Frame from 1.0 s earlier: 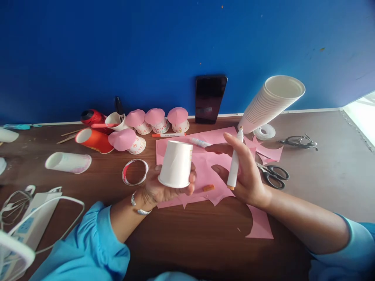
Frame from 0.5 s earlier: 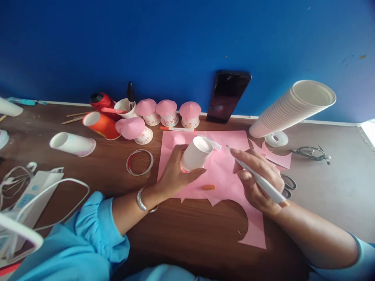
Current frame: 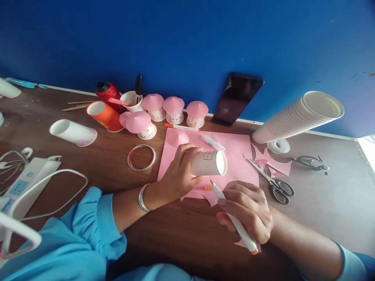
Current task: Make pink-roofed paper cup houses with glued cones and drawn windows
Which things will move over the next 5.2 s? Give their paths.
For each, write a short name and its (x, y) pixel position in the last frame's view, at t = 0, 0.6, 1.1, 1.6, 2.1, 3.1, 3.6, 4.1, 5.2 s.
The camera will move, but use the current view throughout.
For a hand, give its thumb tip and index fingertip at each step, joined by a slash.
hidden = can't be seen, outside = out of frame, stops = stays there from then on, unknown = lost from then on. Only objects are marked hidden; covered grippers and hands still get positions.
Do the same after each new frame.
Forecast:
white paper cup: (208, 163) (201, 154) (205, 156) (207, 159) (202, 154) (203, 156) (203, 156) (201, 154) (207, 164)
white marker with orange end: (234, 218) (241, 208) (234, 204) (233, 211) (236, 208) (236, 197) (232, 199) (244, 204) (241, 208)
left hand: (200, 171)/(204, 150) (209, 169)/(199, 155) (207, 170)/(200, 153) (204, 168)/(202, 152) (208, 169)/(198, 152) (209, 171)/(199, 157) (208, 170)/(199, 157) (209, 171)/(202, 155) (221, 183)/(209, 171)
right hand: (223, 216)/(218, 207) (223, 193)/(223, 189) (221, 188)/(217, 188) (221, 192)/(217, 195) (223, 192)/(220, 194) (222, 181)/(220, 181) (219, 185)/(217, 184) (225, 190)/(226, 188) (225, 192)/(218, 187)

